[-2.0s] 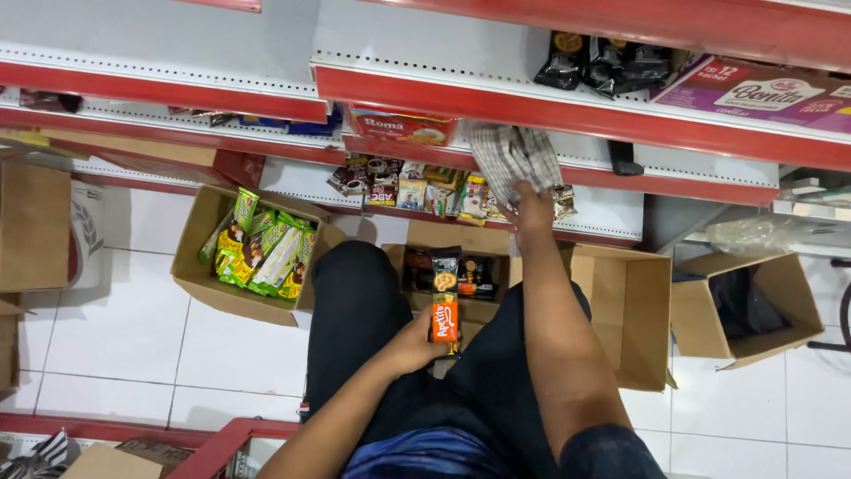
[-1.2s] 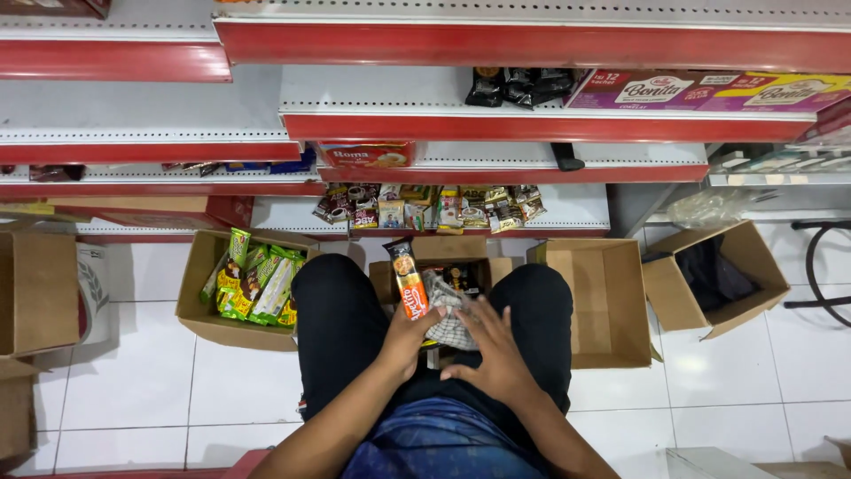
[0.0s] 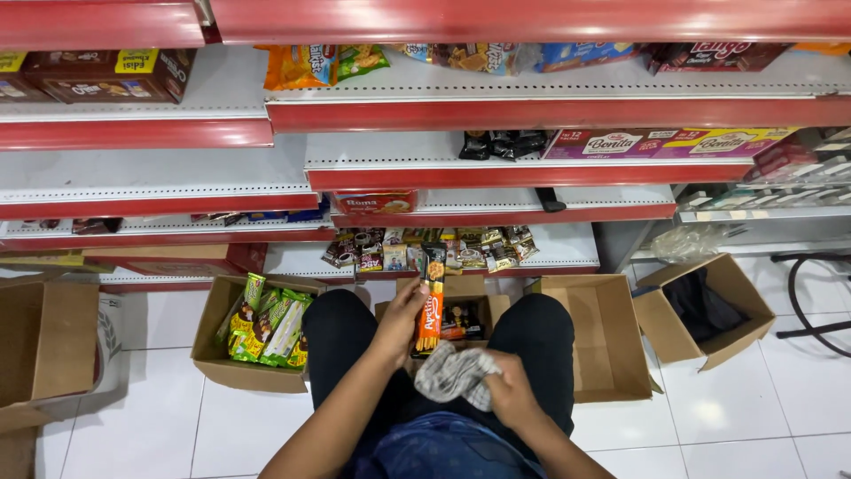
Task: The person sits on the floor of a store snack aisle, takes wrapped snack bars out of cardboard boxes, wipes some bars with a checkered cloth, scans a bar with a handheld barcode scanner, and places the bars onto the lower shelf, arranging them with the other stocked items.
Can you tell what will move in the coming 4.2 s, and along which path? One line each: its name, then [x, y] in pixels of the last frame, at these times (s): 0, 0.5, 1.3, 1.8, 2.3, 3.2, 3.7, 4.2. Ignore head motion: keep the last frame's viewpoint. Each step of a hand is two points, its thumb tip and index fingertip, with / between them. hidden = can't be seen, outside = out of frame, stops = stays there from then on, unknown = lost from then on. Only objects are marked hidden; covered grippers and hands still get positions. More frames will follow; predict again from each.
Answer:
orange and black Apetito snack bar: [431, 306] [474, 345] [406, 322] [402, 336] [397, 315] [424, 302] [419, 321] [418, 317]
checkered cloth: [455, 374] [468, 288] [474, 287] [454, 195] [468, 202] stops
black handheld barcode scanner: [549, 200] [549, 200] [549, 200] [549, 200] [531, 197] [460, 335] [494, 304] [536, 202]
left hand: [421, 287]/[429, 278] [459, 302]/[477, 297] [373, 280]/[399, 295] [400, 311]/[405, 314] [390, 297]/[406, 305] [429, 315]/[424, 298] [434, 317]/[423, 308] [412, 304]/[415, 296]
right hand: [481, 371]/[460, 365] [472, 322]/[467, 283] [491, 285]/[488, 277] [489, 195]/[495, 187] [529, 207]/[540, 200] [485, 366]/[479, 335] [498, 342]/[501, 315] [537, 224]/[551, 204]

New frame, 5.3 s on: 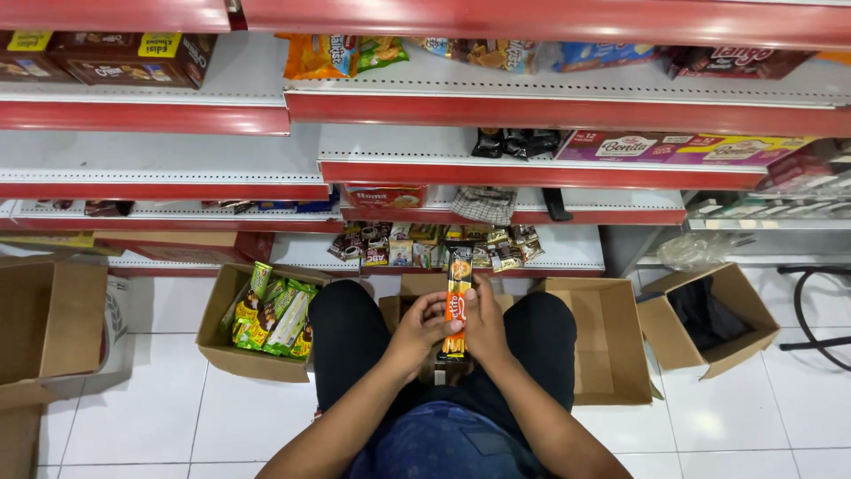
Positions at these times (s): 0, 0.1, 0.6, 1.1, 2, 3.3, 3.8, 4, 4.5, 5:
orange and black Apetito snack bar: [456, 305] [458, 303] [465, 308] [455, 281] [450, 231] hidden hidden hidden hidden hidden
left hand: [458, 323]/[452, 297] [460, 325]/[454, 298] [436, 319]/[435, 290] [414, 276]/[405, 247] [444, 242]/[437, 224] [481, 71]/[465, 58] [491, 58]/[470, 40] [488, 58]/[469, 43] [463, 199]/[468, 197] [449, 323]/[436, 321]
right hand: [468, 291]/[467, 274] [479, 290]/[475, 274] [514, 291]/[511, 281] [510, 299]/[517, 271] [484, 278]/[488, 257] [552, 281]/[547, 273] [555, 285]/[551, 279] [555, 284]/[550, 278] [538, 295]/[543, 287] [451, 339]/[455, 341]

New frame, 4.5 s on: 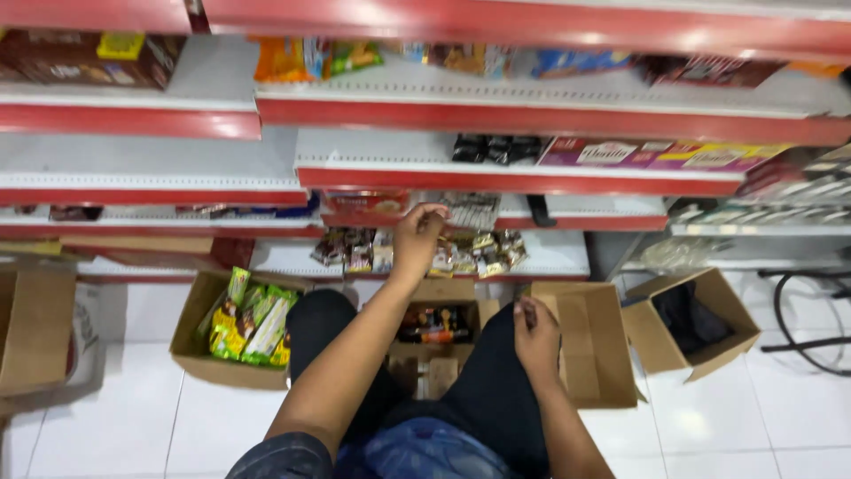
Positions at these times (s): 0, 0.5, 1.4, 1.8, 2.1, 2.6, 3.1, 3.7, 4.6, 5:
small cardboard box of Apetito bars: [435, 321] [435, 321] [422, 320] [428, 308] [428, 310] [444, 287] [610, 281] [593, 324] [596, 317] [600, 315]
left hand: [441, 212]/[446, 210] [432, 335]/[419, 333] [407, 354]/[415, 348] [420, 344]/[420, 347] [421, 338]/[426, 331] [426, 345]/[440, 330] [563, 366]/[587, 342] [532, 336]/[538, 332] [530, 328]/[534, 324] [530, 328]/[536, 323]
right hand: [517, 307]/[522, 298] [433, 351]/[437, 353] [412, 358]/[428, 344] [411, 356]/[426, 352] [414, 348]/[431, 346] [457, 324]/[445, 358] [615, 347]/[593, 366] [597, 352]/[583, 363] stops

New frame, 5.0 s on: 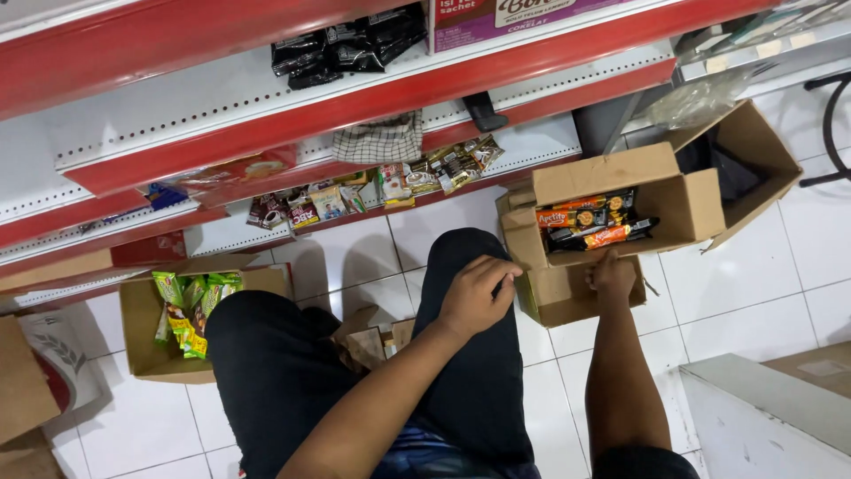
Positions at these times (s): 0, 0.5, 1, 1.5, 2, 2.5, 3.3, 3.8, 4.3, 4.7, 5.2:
orange and black Apetito snack bar: [608, 236] [608, 236] [608, 236] [608, 236] [589, 172] [584, 187] [361, 352] [323, 380] [316, 396] [341, 437] [313, 375]
checkered cloth: [378, 138] [378, 138] [378, 138] [378, 138] [378, 138] [378, 138] [378, 138] [391, 146] [443, 301] [337, 347] [412, 368]
small cardboard box of Apetito bars: [609, 213] [603, 214] [601, 200] [570, 186] [570, 206] stops
left hand: [510, 279]/[517, 271] [510, 276]/[516, 271] [508, 277]/[514, 272] [501, 275]/[506, 270] [496, 275]/[501, 268] [500, 273]/[505, 267] [384, 321]/[391, 316] [351, 350]/[365, 344] [349, 336]/[365, 316] [317, 329]/[390, 299] [338, 301]/[358, 293]
right hand: [614, 249]/[595, 267] [603, 248]/[584, 268] [611, 235]/[608, 251] [593, 201]/[598, 217] [567, 197]/[577, 172] [570, 222]/[573, 203] [404, 194]/[410, 173] [418, 158]/[412, 144] [492, 280]/[473, 266] [384, 359]/[351, 323] [433, 349]/[422, 324]

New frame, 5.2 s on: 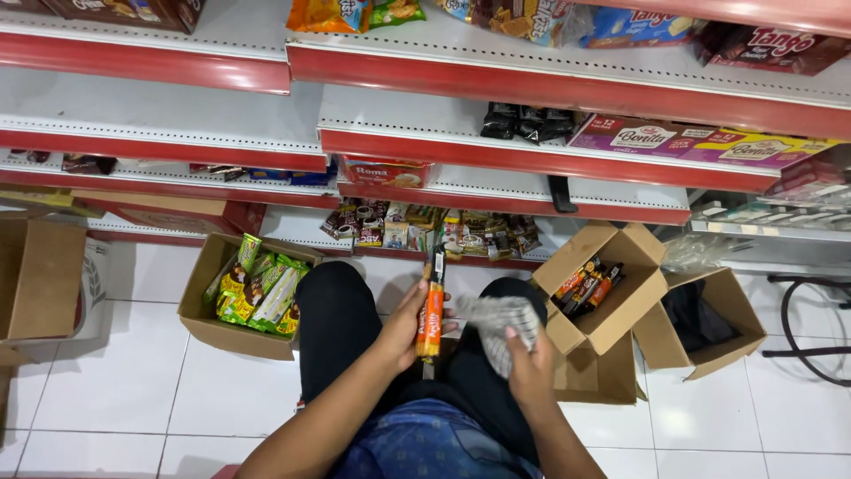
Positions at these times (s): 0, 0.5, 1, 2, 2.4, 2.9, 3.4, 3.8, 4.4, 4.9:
orange and black Apetito snack bar: [431, 309] [435, 315] [400, 297] [389, 292] [411, 288] [430, 288] [416, 290] [420, 288] [423, 272] [462, 259]
checkered cloth: [503, 326] [444, 303] [476, 271] [475, 185] stops
black handheld barcode scanner: [562, 194] [562, 194] [562, 194] [553, 201] [513, 284] [483, 315] [536, 224] [548, 175] [552, 182] [556, 193]
left hand: [425, 282]/[433, 286] [427, 293]/[449, 288] [369, 271]/[403, 279] [380, 270]/[402, 288] [411, 271]/[422, 265] [437, 288]/[434, 261] [425, 278]/[425, 279] [415, 287]/[416, 273] [418, 281]/[414, 264] [440, 276]/[438, 250]
right hand: [501, 332]/[493, 314] [451, 339]/[437, 306] [490, 261]/[490, 258] [548, 216]/[573, 207] [515, 317]/[518, 287] [494, 340]/[496, 305] [529, 255]/[549, 216] [540, 189]/[548, 182] [539, 193]/[552, 175] [459, 293]/[456, 274]

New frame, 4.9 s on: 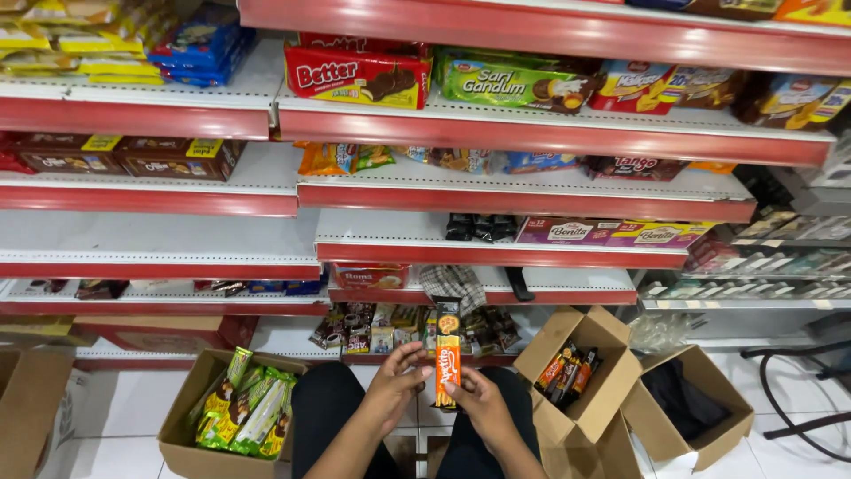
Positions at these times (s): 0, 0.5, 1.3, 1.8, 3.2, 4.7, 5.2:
orange and black Apetito snack bar: [447, 354] [458, 355] [456, 357] [486, 361] hidden hidden hidden
checkered cloth: [452, 286] [452, 286] [452, 286] [452, 286] [456, 287] [446, 317] [446, 317]
left hand: [428, 370]/[425, 348] [426, 369]/[426, 345] [416, 350]/[394, 331] [452, 401]/[454, 372] [466, 299]/[471, 298] [509, 400]/[505, 401] [509, 401]/[505, 404]
right hand: [447, 386]/[443, 370] [459, 389]/[455, 372] [483, 375]/[481, 359] [507, 331]/[520, 311] [511, 236]/[513, 235] [527, 406]/[533, 418] [530, 407]/[530, 410]

